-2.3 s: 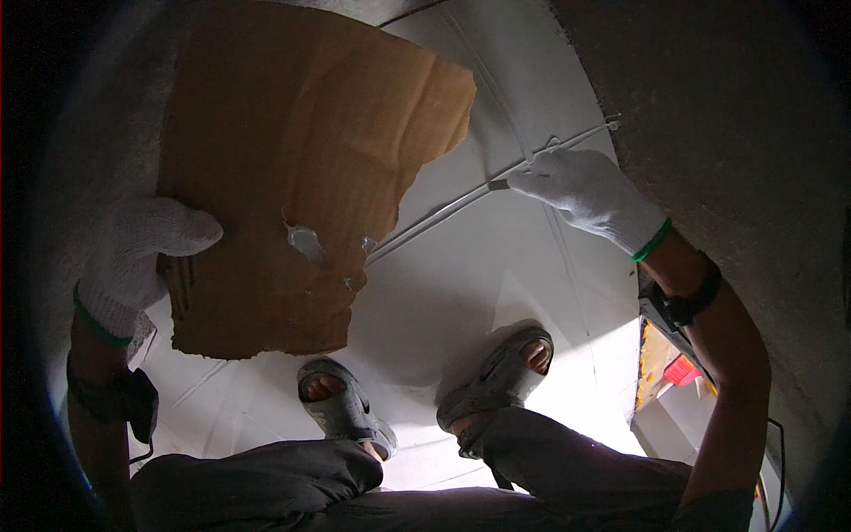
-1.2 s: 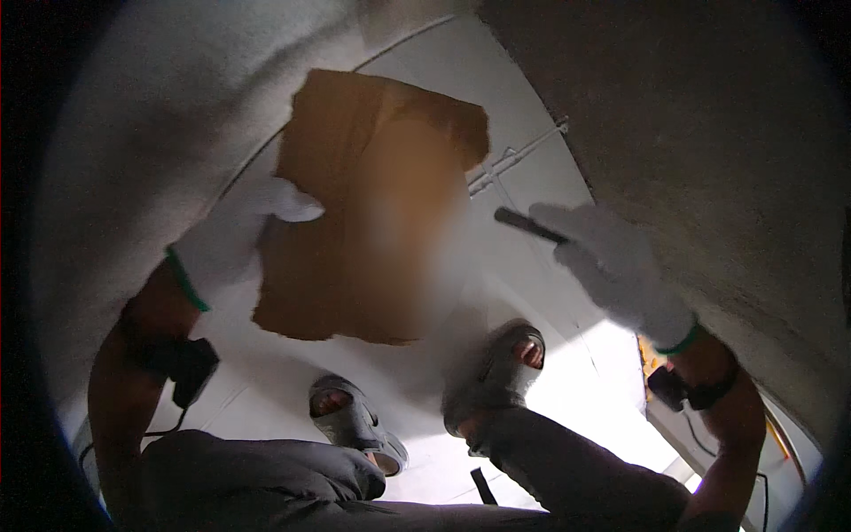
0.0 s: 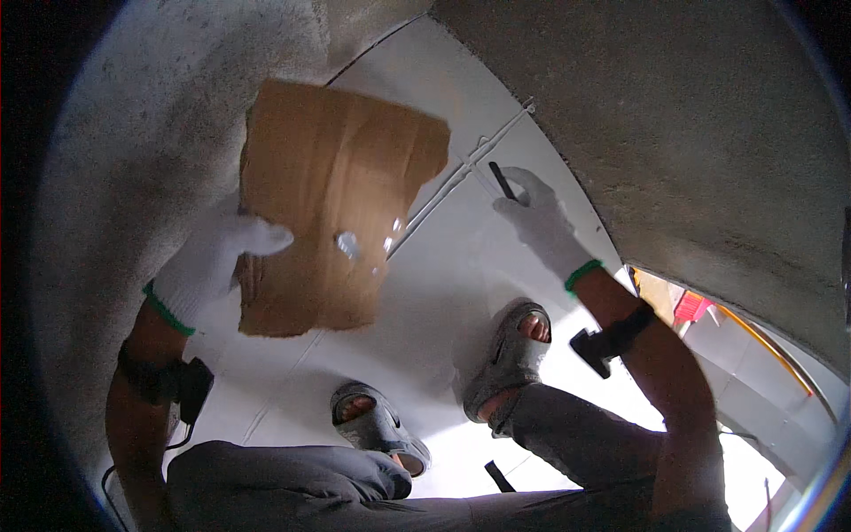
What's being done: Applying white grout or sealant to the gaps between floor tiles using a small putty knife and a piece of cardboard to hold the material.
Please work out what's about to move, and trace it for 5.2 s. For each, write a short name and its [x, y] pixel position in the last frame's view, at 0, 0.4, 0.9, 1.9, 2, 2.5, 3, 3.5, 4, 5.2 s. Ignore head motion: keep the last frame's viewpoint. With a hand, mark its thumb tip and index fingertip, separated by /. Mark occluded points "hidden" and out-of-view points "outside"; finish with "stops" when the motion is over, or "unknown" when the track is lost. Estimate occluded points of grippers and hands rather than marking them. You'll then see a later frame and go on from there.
torn brown cardboard sheet: [332, 202] [308, 231] [285, 183] [313, 163] [298, 173] [251, 192] [222, 209] [213, 215] [210, 218] [207, 201]
small narrow putty knife: [504, 184] [505, 170] [539, 194] [477, 185] [479, 179] [475, 173] [476, 167] [474, 167] [472, 169] [455, 189]
left hand: [286, 237]/[293, 210] [271, 268]/[275, 237] [225, 223]/[235, 205] [217, 148]/[243, 134] [193, 181]/[223, 155] [116, 259]/[138, 244] [99, 319]/[106, 271] [87, 357]/[92, 285] [79, 391]/[80, 298] unknown
right hand: [499, 206]/[502, 181] [502, 195]/[503, 163] [544, 212]/[537, 192] [472, 191]/[464, 193] [474, 188]/[468, 189] [468, 177]/[462, 179] [472, 171]/[464, 173] [469, 171]/[462, 173] [465, 174]/[460, 176] [450, 195]/[443, 197]

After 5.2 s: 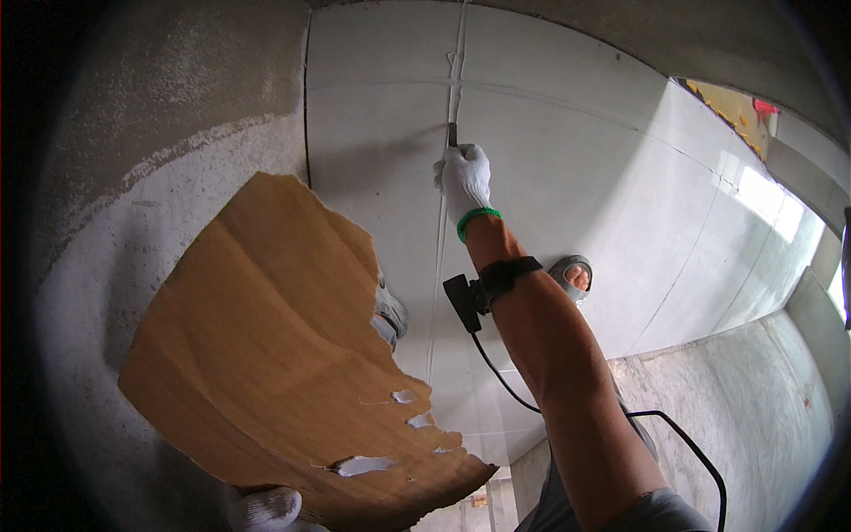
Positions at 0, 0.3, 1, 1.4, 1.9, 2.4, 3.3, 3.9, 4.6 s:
torn brown cardboard sheet: [285, 362] [278, 360] [274, 360] [271, 357] [323, 389] [374, 468] [451, 516] [392, 489] [379, 478]
small narrow putty knife: [452, 137] [449, 150] [447, 184] [444, 203] [447, 332] [567, 464] [549, 505] [610, 396] [633, 432]
left hand: [308, 526]/[265, 476] [297, 520]/[261, 475] [274, 487]/[259, 476] [252, 487]/[239, 473] [288, 451]/[293, 433] [326, 496]/[346, 447] outside/[410, 484] [347, 527]/[357, 464] [347, 507]/[359, 471]
right hand: [451, 148]/[447, 152] [448, 161]/[444, 165] [446, 194]/[442, 202] [444, 214]/[440, 217] [447, 335]/[446, 338] [582, 473]/[565, 461] [564, 514]/[575, 503] [623, 418]/[623, 405] [626, 452]/[634, 424]

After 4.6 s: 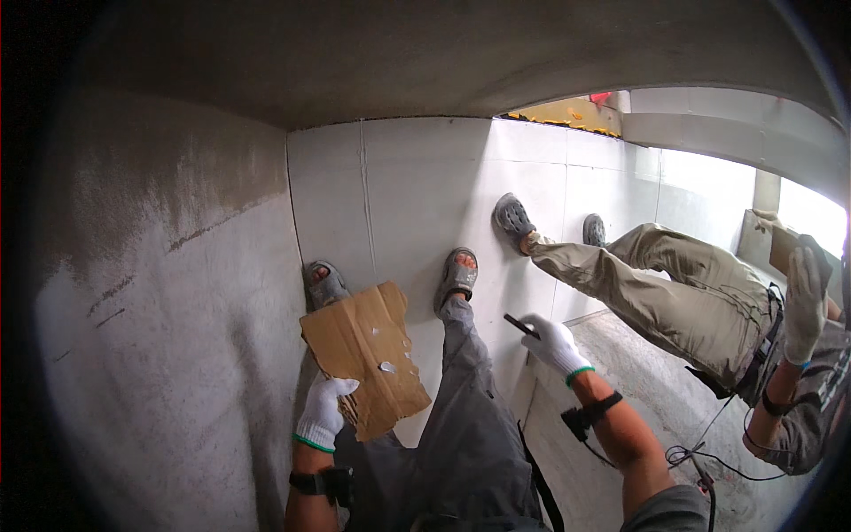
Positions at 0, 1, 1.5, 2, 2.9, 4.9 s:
torn brown cardboard sheet: [366, 358] [385, 365] stops
small narrow putty knife: [523, 327] [533, 354] [514, 353] [511, 352] stops
left hand: [350, 380]/[354, 362] [369, 385]/[369, 366] [372, 387]/[371, 364] stops
right hand: [524, 341]/[522, 323] [536, 366]/[532, 348] [518, 368]/[516, 351] [515, 366]/[512, 348] stops

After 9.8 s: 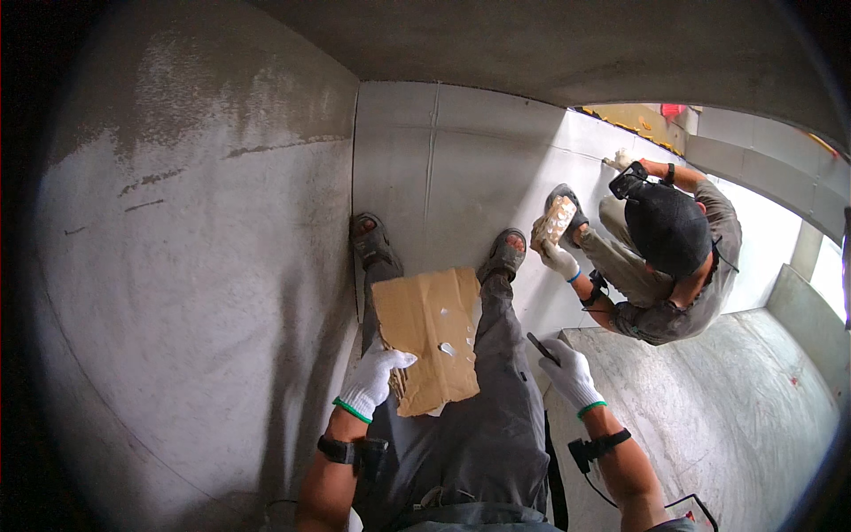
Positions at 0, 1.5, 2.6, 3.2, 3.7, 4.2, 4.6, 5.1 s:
torn brown cardboard sheet: [428, 338] [413, 359] [369, 247] [354, 260] stops
small narrow putty knife: [544, 350] [590, 330] [498, 228] [484, 224] [482, 223] [485, 223] [498, 221] [494, 217]
left hand: [408, 353]/[413, 336] [404, 387]/[393, 363] [370, 280]/[354, 261] [356, 294]/[338, 277] [357, 295]/[337, 278] [357, 297]/[339, 278] [372, 304]/[346, 281] [366, 303]/[343, 278]
right hand: [544, 363]/[548, 345] [587, 340]/[588, 325] [495, 233]/[496, 220] [483, 231]/[484, 218] [482, 230]/[483, 217] [487, 229]/[487, 216] [498, 227]/[499, 214] [496, 224]/[496, 211]

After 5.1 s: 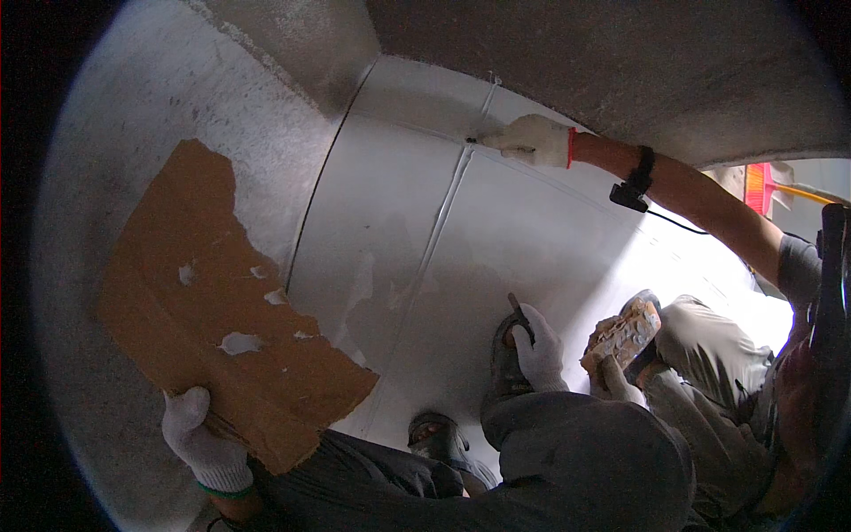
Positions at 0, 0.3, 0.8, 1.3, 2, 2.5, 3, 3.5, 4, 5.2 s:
left hand: [198, 399]/[199, 329] [202, 396]/[203, 330] [205, 399]/[203, 334] [202, 391]/[201, 331] [201, 402]/[201, 334] [204, 409]/[197, 339] stops

